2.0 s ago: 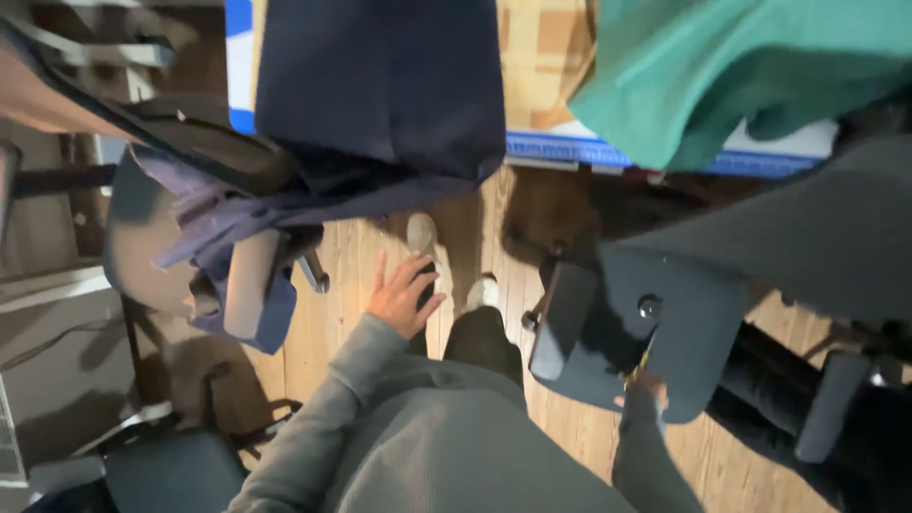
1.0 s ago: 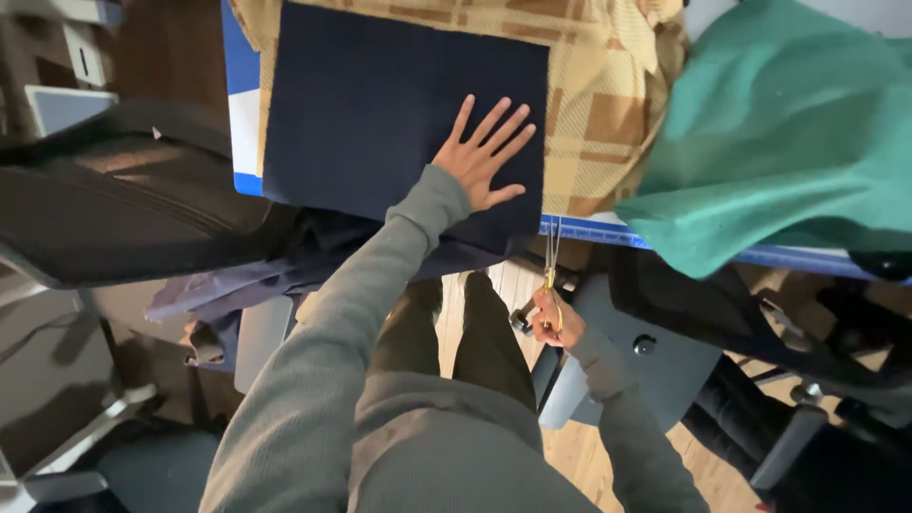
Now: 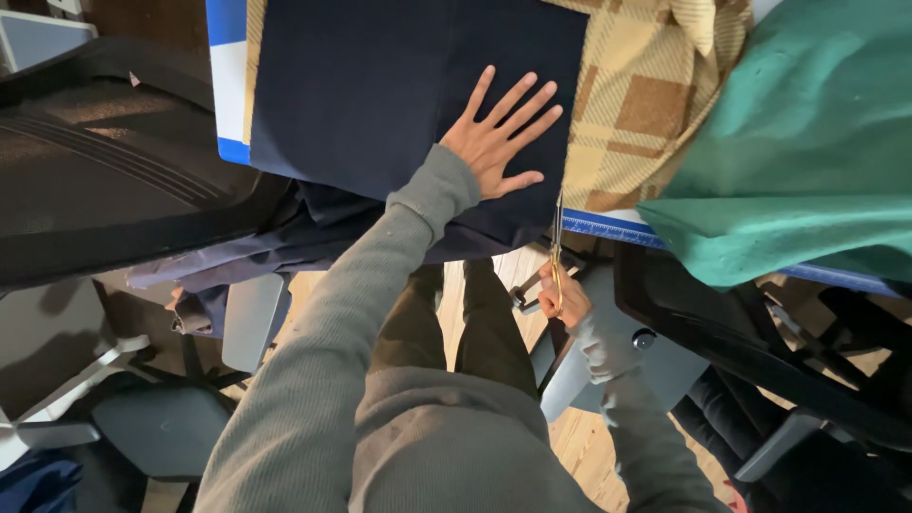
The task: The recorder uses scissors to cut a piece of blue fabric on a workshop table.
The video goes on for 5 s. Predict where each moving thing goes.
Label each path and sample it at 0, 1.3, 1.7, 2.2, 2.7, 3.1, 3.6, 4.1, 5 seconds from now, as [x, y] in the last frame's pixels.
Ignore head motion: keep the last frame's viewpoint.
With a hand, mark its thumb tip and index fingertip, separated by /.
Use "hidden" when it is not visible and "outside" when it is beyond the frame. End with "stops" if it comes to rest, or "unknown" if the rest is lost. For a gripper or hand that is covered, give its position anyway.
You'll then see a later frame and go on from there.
gold-handled scissors: [556, 251] [555, 247] [557, 247] [557, 240] [559, 238] [558, 234] [561, 220] [563, 213] [565, 203]
left hand: [544, 180]/[560, 105] [544, 177]/[559, 104] [545, 182]/[559, 101] [542, 190]/[556, 99] [543, 189]/[554, 96] [542, 190]/[550, 94] [542, 189]/[549, 94] [540, 190]/[547, 92] [540, 190]/[558, 97]
right hand: [546, 275]/[541, 283] [541, 270]/[538, 282] [540, 269]/[539, 280] [544, 263]/[539, 275] [541, 259]/[539, 272] [542, 256]/[538, 268] [546, 242]/[542, 259] [548, 238]/[541, 251] [547, 227]/[547, 237]

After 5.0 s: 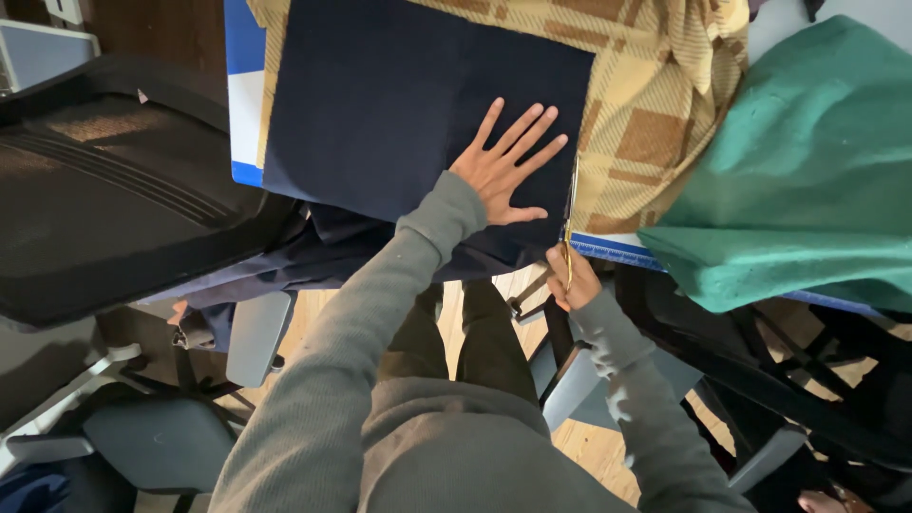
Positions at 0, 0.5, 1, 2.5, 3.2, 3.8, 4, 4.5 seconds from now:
gold-handled scissors: [569, 228] [570, 218] [571, 210] [572, 189] [580, 175] [577, 179] [577, 172] [580, 162]
left hand: [547, 217]/[566, 132] [546, 217]/[563, 131] [545, 216]/[564, 131] [548, 215]/[564, 127] [552, 210]/[568, 127] [560, 166]/[582, 81] stops
right hand: [551, 251]/[551, 260] [556, 239]/[553, 253] [557, 235]/[551, 244] [558, 209]/[549, 218] [563, 195]/[553, 217] [560, 194]/[553, 214] [563, 192]/[556, 209] [563, 183]/[557, 205]

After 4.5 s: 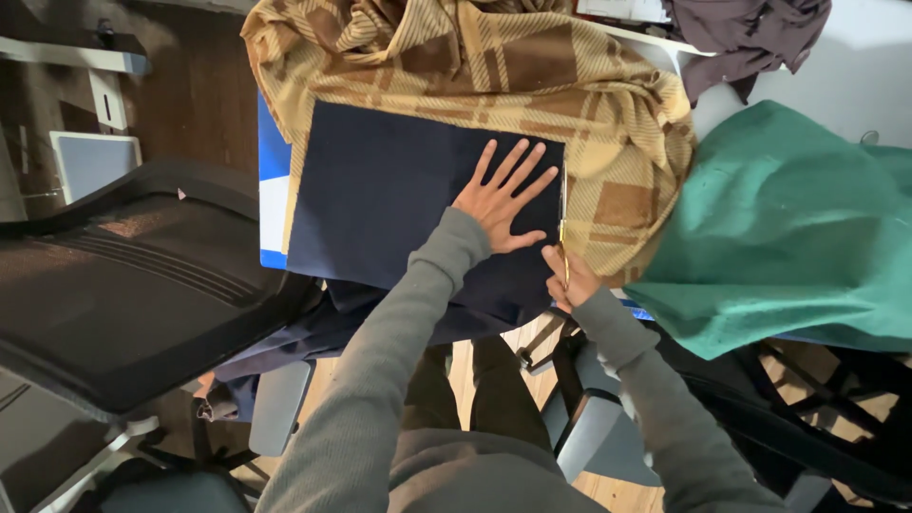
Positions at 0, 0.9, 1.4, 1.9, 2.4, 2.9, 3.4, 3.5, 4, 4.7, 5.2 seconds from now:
gold-handled scissors: [563, 229] [563, 214] [565, 208] [562, 201] [565, 191] [566, 192] [585, 282] [595, 284] [552, 346] [581, 130] [595, 95]
right hand: [549, 249]/[547, 267] [557, 232]/[551, 251] [554, 223]/[550, 245] [551, 218]/[545, 240] [561, 206]/[554, 237] [556, 209]/[560, 234] [577, 298]/[561, 309] [584, 296]/[570, 312] [545, 365]/[527, 381] [591, 175]/[596, 146] [606, 144]/[624, 121]

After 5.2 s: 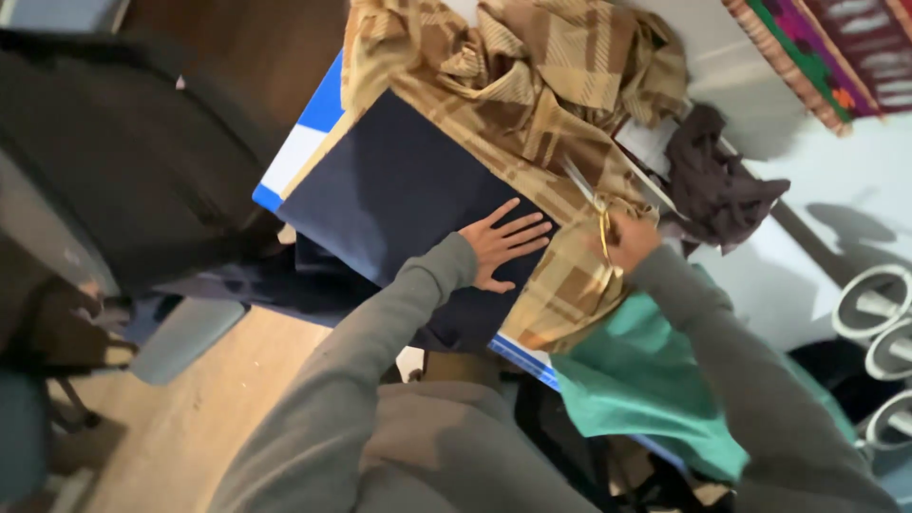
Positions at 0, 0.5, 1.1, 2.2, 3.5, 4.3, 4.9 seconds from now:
gold-handled scissors: [597, 205] [601, 267] [600, 251] [597, 245] [592, 239] [589, 237] [587, 233]
left hand: [514, 286]/[548, 235] [537, 296]/[557, 238] stops
right hand: [588, 244]/[607, 234] [613, 285]/[619, 305] [607, 274]/[618, 283] [605, 268]/[615, 275] [601, 261]/[606, 267] [598, 258]/[602, 265] [595, 255]/[600, 261]

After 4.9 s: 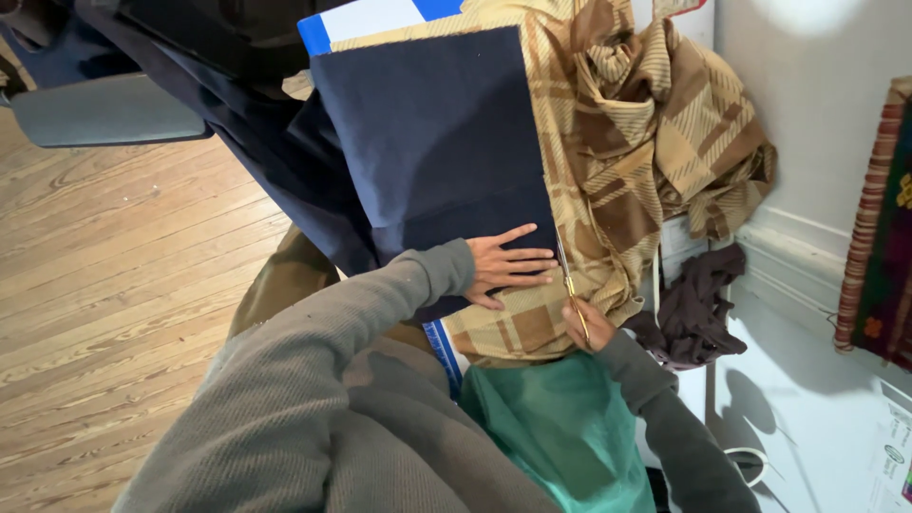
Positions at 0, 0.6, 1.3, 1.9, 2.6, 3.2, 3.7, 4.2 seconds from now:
gold-handled scissors: [570, 285] [570, 280] [570, 279] [566, 275] [565, 272] [563, 267] [564, 258] [563, 251]
left hand: [502, 314]/[555, 280] [502, 311]/[547, 275] [500, 313]/[552, 281] [520, 312]/[567, 273] stops
right hand: [565, 308]/[564, 315] [563, 304]/[567, 312] [565, 298]/[563, 309] [560, 297]/[555, 302] [559, 294]/[557, 300] [559, 287]/[556, 293] [556, 282]/[555, 288] [559, 273]/[554, 279]

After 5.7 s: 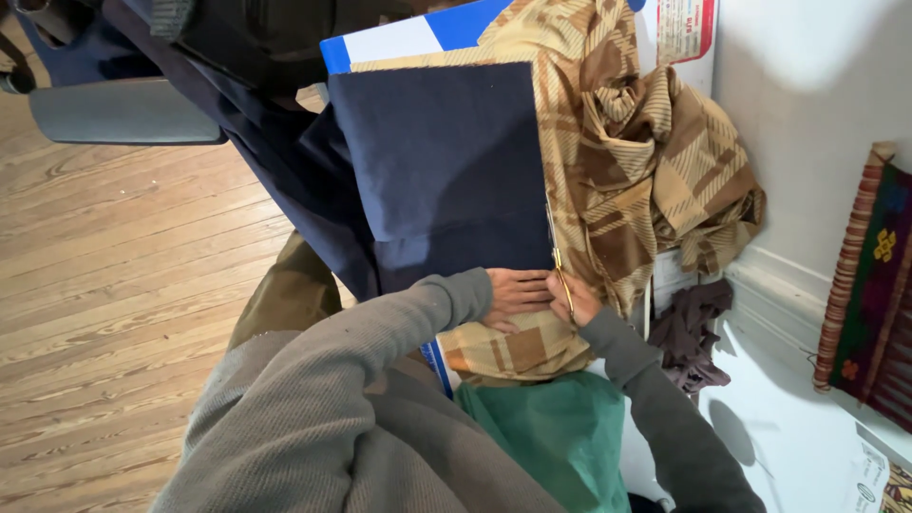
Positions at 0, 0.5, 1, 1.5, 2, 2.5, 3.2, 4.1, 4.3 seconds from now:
gold-handled scissors: [557, 259] [556, 249] [556, 249] [558, 242] [556, 235] [553, 224] [554, 217] [553, 204] [554, 207]
right hand: [553, 278]/[547, 287] [549, 267]/[549, 281] [549, 268]/[551, 283] [549, 261]/[553, 277] [548, 255]/[552, 270] [545, 245]/[550, 259] [547, 238]/[549, 254] [544, 221]/[546, 238] [544, 226]/[547, 240]

